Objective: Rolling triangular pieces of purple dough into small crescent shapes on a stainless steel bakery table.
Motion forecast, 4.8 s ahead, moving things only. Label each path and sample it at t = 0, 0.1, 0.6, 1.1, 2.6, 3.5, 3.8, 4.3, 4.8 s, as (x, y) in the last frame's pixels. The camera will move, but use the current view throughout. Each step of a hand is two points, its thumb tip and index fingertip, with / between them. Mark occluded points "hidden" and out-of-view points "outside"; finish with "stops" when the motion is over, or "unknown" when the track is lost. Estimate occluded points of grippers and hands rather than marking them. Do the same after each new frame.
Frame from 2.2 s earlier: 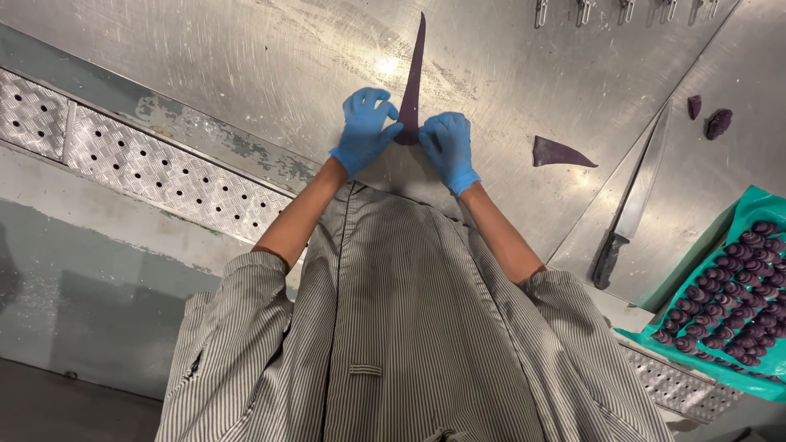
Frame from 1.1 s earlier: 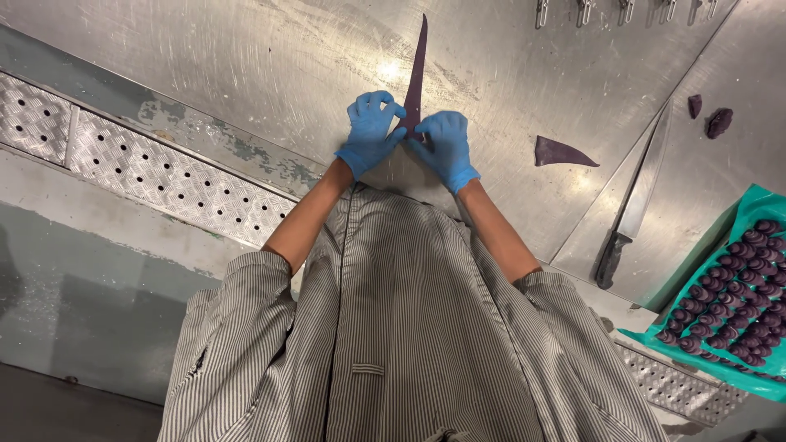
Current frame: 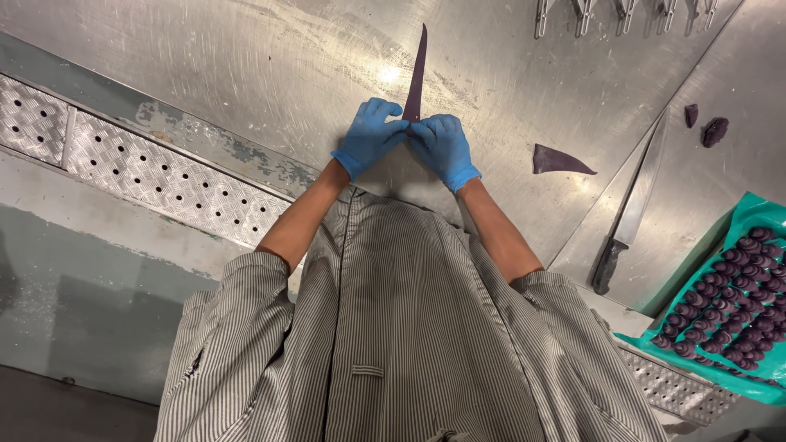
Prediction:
purple dough triangle: (413, 110) (412, 112) (411, 113) (410, 115) (456, 154) (471, 208) (494, 243) (537, 345) (573, 423)
left hand: (406, 136)/(405, 125) (407, 139)/(406, 124) (408, 134)/(408, 119) (405, 132)/(410, 112) (447, 173)/(458, 145) (462, 222)/(480, 201) (490, 261)/(505, 233) (532, 358)/(549, 328) (551, 410)/(559, 389)
right hand: (410, 140)/(414, 126) (412, 139)/(414, 126) (412, 133)/(413, 120) (413, 128)/(414, 113) (466, 174)/(481, 122) (484, 227)/(515, 183) (503, 262)/(543, 227) (539, 358)/(580, 336) (564, 428)/(593, 414)

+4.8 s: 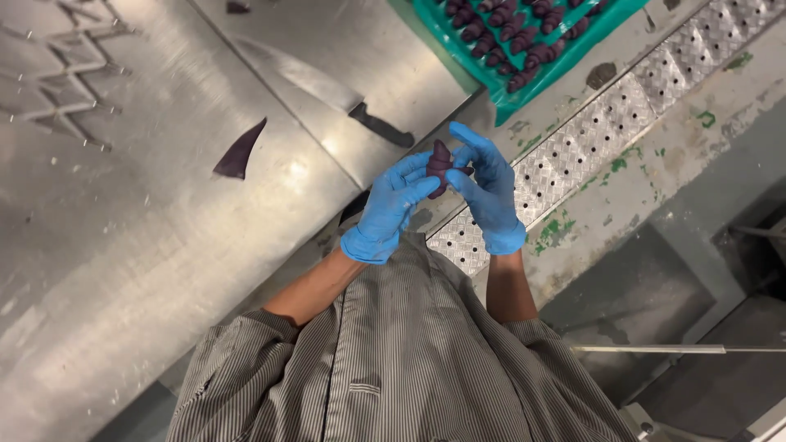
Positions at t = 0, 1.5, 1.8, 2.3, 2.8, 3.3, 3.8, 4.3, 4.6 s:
purple dough triangle: (440, 167) outside outside outside outside outside outside hidden hidden
purple dough triangle: (238, 153) (238, 153) (238, 153) (238, 153) (226, 84) (235, 110) (195, 176) (183, 189) (164, 190)
left hand: (432, 183)/(435, 155) outside outside (272, 77)/(246, 78) (235, 102)/(218, 118) (258, 115)/(235, 115) (231, 180)/(217, 186) (227, 187)/(208, 192) (244, 201)/(209, 193)
right hand: (446, 179)/(455, 130) outside outside outside outside (306, 114)/(306, 116) (200, 161)/(203, 168) (186, 176)/(189, 179) (173, 178)/(175, 181)

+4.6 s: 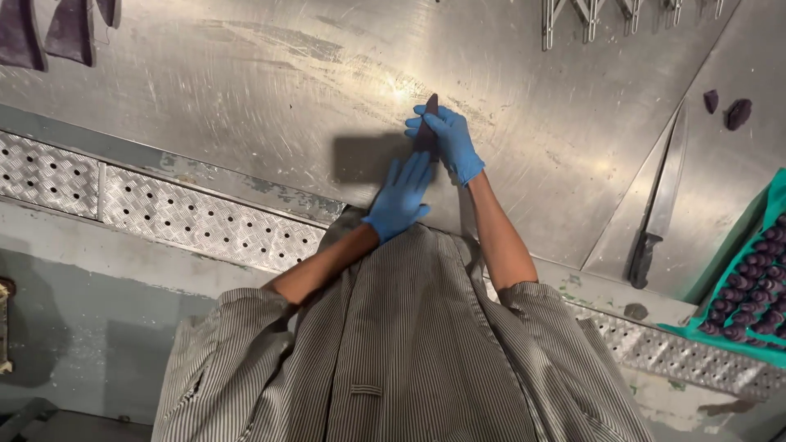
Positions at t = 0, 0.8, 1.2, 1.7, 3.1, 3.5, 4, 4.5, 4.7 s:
purple dough triangle: (426, 130) (428, 93) (417, 76) (416, 97) (411, 100) (410, 100) (411, 100) stops
left hand: (428, 207)/(425, 165) (450, 192)/(435, 148) (448, 196)/(432, 150) (402, 159)/(397, 132) (399, 143)/(403, 132) (408, 139)/(402, 133) (407, 132)/(405, 115) stops
right hand: (427, 114)/(417, 108) (428, 30)/(417, 33) outside (433, 151)/(434, 129) (425, 144)/(423, 130) (416, 138)/(423, 130) (416, 139)/(418, 128) (417, 132)/(415, 117) (416, 131)/(414, 118)

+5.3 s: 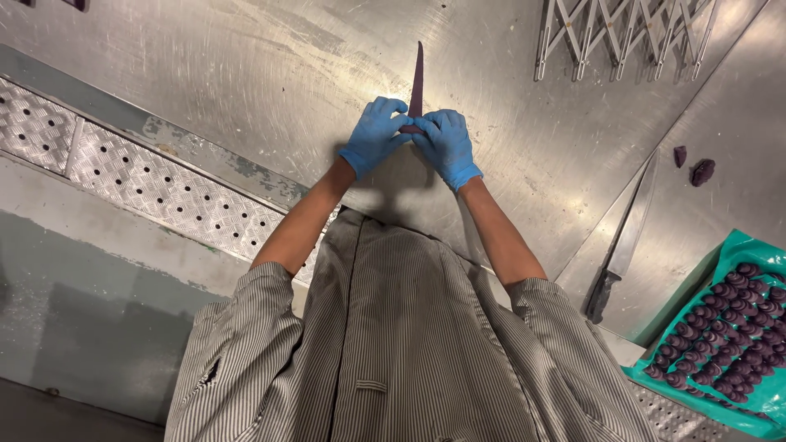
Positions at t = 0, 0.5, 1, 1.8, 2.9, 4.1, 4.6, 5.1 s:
purple dough triangle: (414, 117) (413, 119) (429, 120) (466, 312) (475, 433) (537, 414) (558, 416) (569, 420)
left hand: (410, 139)/(410, 120) (413, 134)/(420, 109) (419, 124)/(425, 111) (447, 310)/(467, 291) (468, 427)/(481, 418) (526, 411)/(536, 395) (551, 413)/(559, 399) (568, 423)/(571, 410)
right hand: (414, 137)/(416, 121) (416, 132)/(419, 119) (430, 131)/(446, 87) (460, 332)/(503, 301) outside (534, 429)/(561, 426) (551, 435)/(574, 434) (565, 431)/(584, 426)

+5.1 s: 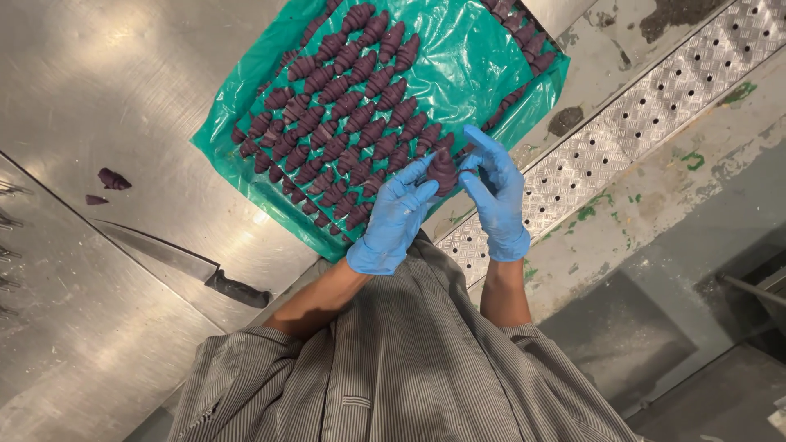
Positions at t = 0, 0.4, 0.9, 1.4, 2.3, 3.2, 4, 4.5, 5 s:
purple dough triangle: (442, 171) (454, 137) (461, 101) (483, 2) hidden hidden hidden hidden hidden
purple dough triangle: hidden hidden hidden hidden hidden (233, 397) (235, 357) (260, 369) (270, 351)
purple dough triangle: hidden hidden hidden hidden hidden (235, 394) (249, 337) (285, 324) (301, 294)
left hand: (432, 185)/(440, 154) (437, 145)/(450, 124) (437, 97)/(445, 85) (337, 146)/(341, 134) (314, 260)/(281, 261) (278, 370)/(265, 373) (249, 341)/(244, 346) (276, 350)/(263, 342) (272, 343)/(272, 340)
right hand: (461, 177)/(471, 131) (471, 143)/(478, 100) (477, 92)/(463, 93) outside/(484, 20) (391, 116)/(379, 125) (319, 294)/(322, 293) (288, 326)/(285, 320) (276, 341)/(270, 335) (283, 313)/(280, 313)

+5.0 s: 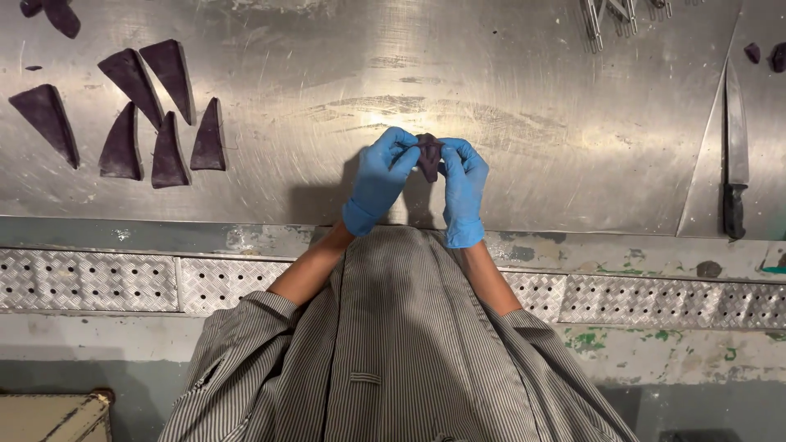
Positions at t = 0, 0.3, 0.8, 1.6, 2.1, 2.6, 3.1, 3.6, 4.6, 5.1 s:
purple dough triangle: (425, 155) (422, 150) (410, 146) (408, 159) (407, 183) (412, 186) (398, 179) (389, 149) (389, 130) (383, 136)
purple dough triangle: (434, 156) (437, 153) (485, 149) (557, 162) stops
left hand: (417, 151)/(414, 149) (426, 157)/(421, 140) (384, 141)/(401, 131) (388, 155)/(398, 148) (394, 195)/(402, 189) (391, 207)/(394, 206) (418, 229)/(414, 197) (411, 218)/(400, 176) (412, 215)/(404, 176) (370, 180)/(372, 169)
right hand: (444, 149)/(437, 145) (436, 155)/(433, 147) (517, 155)/(508, 145) (429, 146)/(402, 148) (401, 165)/(395, 160) (406, 164)/(398, 158) (388, 165)/(383, 160) (392, 132)/(384, 134) (394, 15)/(387, 24) (403, 184)/(402, 168)

